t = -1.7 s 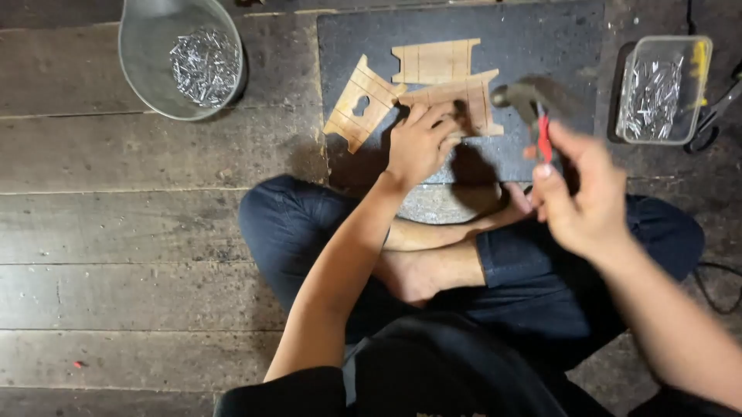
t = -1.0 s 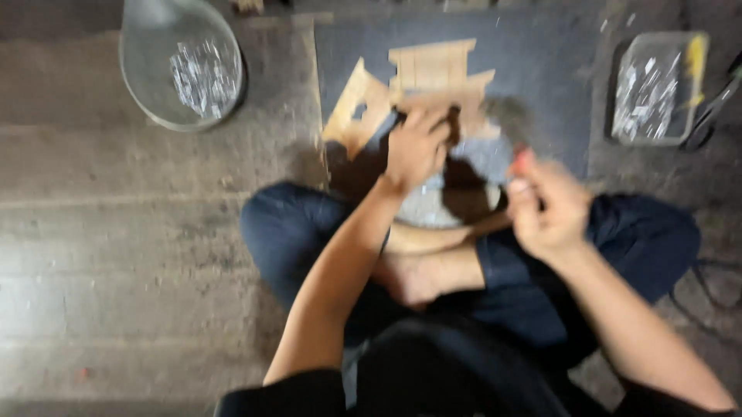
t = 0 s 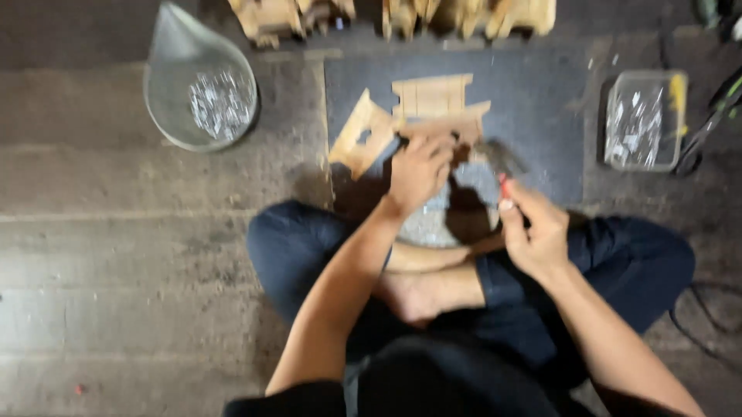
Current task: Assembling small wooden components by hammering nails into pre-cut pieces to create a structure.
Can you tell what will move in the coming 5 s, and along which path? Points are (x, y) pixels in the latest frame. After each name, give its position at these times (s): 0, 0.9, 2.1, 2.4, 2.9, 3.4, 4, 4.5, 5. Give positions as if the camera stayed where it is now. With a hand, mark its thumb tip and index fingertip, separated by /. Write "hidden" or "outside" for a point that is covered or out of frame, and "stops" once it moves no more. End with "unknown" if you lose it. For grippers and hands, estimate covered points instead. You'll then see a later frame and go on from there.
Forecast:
claw hammer with red and black handle: (506, 183) (497, 190) (545, 148) (531, 148) hidden hidden (540, 164) stops
nailed wooden panel assembly: (446, 130) (446, 137) (380, 174) (385, 219) (551, 186) (563, 166) (505, 146) (465, 138) (463, 136)
left hand: (451, 161)/(451, 157) (456, 119)/(457, 113) (389, 101)/(406, 80) (343, 112)/(353, 95) (491, 211)/(492, 173) (477, 206)/(459, 180) (448, 176)/(442, 152) (439, 166)/(436, 153) (440, 164)/(426, 152)
right hand: (508, 203)/(505, 186) (502, 207)/(494, 194) (553, 174)/(555, 151) (542, 176)/(538, 148) (513, 235)/(526, 213) (552, 195)/(582, 174) (600, 174)/(588, 149) (632, 148)/(639, 142) (662, 122)/(657, 118)

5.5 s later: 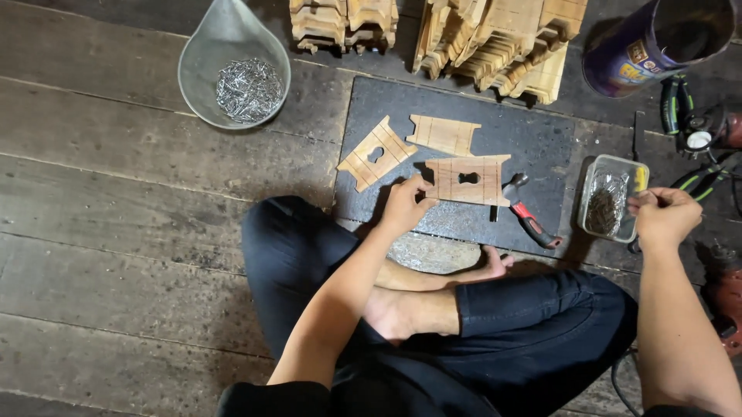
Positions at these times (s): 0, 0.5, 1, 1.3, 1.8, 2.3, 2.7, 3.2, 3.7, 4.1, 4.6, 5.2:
right hand: (645, 189)/(644, 191) (647, 190)/(653, 195) (638, 188)/(636, 195) (638, 188)/(638, 189) (632, 178)/(637, 180) (633, 183)/(638, 187) (539, 176)/(537, 179) (450, 194)/(454, 198) (448, 195)/(452, 198) (448, 195)/(450, 195) (448, 195)/(446, 199) (458, 196)/(446, 188)

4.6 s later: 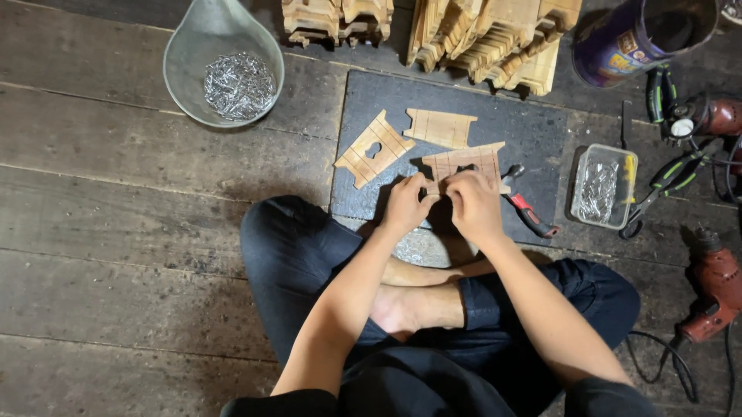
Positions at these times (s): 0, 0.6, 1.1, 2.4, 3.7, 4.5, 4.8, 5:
claw hammer with red and black handle: (521, 203) (521, 203) (521, 203) (521, 203) (503, 204) (465, 202) (467, 206) (499, 209)
right hand: (451, 188)/(449, 192) (462, 189)/(450, 181) (456, 188)/(457, 175) (526, 184)/(547, 163) (505, 221)/(489, 226) (470, 214)/(464, 198) (473, 218)/(468, 204) (506, 225)/(486, 237)

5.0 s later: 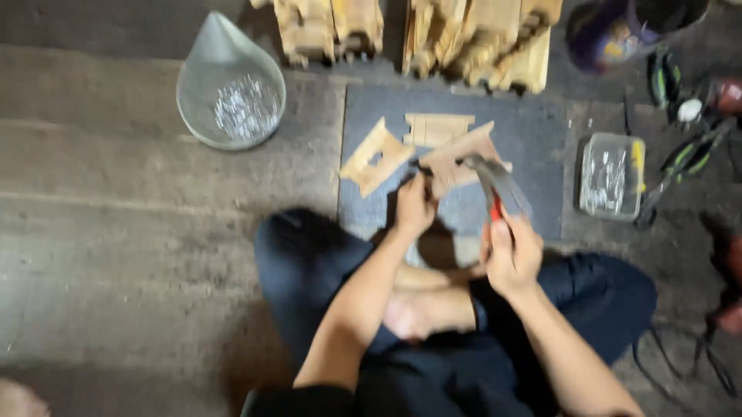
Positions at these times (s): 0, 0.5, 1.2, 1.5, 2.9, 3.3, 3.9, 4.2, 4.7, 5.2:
claw hammer with red and black handle: (496, 206) (530, 195) (516, 216) (519, 210) (494, 156) stops
nailed wooden panel assembly: (464, 161) (463, 162) (470, 165) (462, 165) (449, 161) (462, 162) (465, 166) (463, 165) (461, 164) (447, 157)
green and black cutting pliers: (692, 152) (692, 152) (692, 152) (692, 152) hidden (505, 211) (489, 201) (486, 205) (497, 205) (509, 224)
left hand: (431, 197)/(429, 190) (441, 193)/(433, 175) (444, 195)/(438, 187) (440, 193)/(429, 173) (431, 186)/(421, 172) (436, 190)/(429, 184) (447, 199)/(438, 193) (447, 202)/(436, 196) (444, 197)/(437, 198) (426, 172)/(418, 184)
right hand: (502, 221)/(485, 234) (524, 221)/(533, 188) (527, 235)/(524, 218) (531, 213)/(550, 210) unknown

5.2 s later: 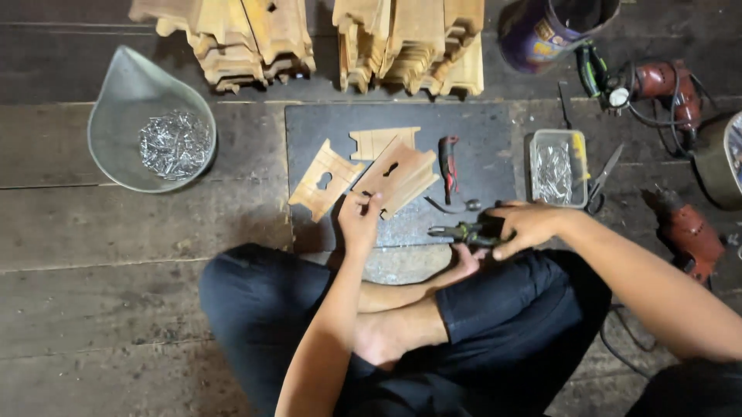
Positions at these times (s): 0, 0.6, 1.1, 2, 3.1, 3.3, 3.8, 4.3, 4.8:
left hand: (377, 195)/(371, 208) (379, 196)/(364, 188) (383, 201)/(367, 187) (382, 202)/(367, 189) (391, 196)/(369, 184) (391, 196)/(370, 183) (392, 197)/(371, 184) (392, 197)/(373, 183) (390, 199)/(377, 187)
right hand: (496, 254)/(508, 249) (551, 186)/(542, 186) (530, 163)/(518, 155) (410, 190)/(400, 191) (406, 188)/(408, 189) (407, 187)/(408, 188) (406, 187)/(406, 189) (401, 186)/(399, 194) (467, 164)/(449, 148)

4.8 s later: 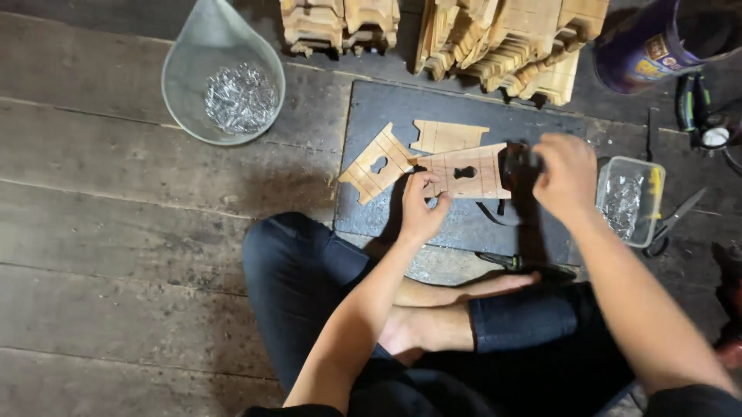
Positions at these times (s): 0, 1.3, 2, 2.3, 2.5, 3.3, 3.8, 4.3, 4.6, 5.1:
claw hammer with red and black handle: (517, 168) (521, 239) (516, 241) (515, 235) (508, 232) (493, 248) (511, 242) (556, 259) (582, 263) (582, 263)
nailed wooden panel assembly: (464, 174) (462, 171) (458, 169) (460, 173) (457, 170) (459, 180) (461, 171) (472, 229) (484, 199) (412, 211)
left hand: (447, 196)/(438, 181) (447, 196)/(439, 179) (448, 195)/(441, 180) (448, 196)/(438, 180) (441, 194)/(434, 180) (444, 195)/(438, 180) (445, 195)/(433, 176) (476, 212)/(454, 176) (490, 223)/(441, 166) (440, 254)/(393, 196)
right hand: (537, 176)/(522, 156) (503, 243)/(504, 225) (501, 245)/(494, 245) (498, 244)/(503, 231) (501, 239)/(492, 233) (493, 244)/(490, 231) (509, 239)/(507, 222) (523, 218)/(531, 196) (483, 219)/(496, 199) (436, 155)/(440, 119)

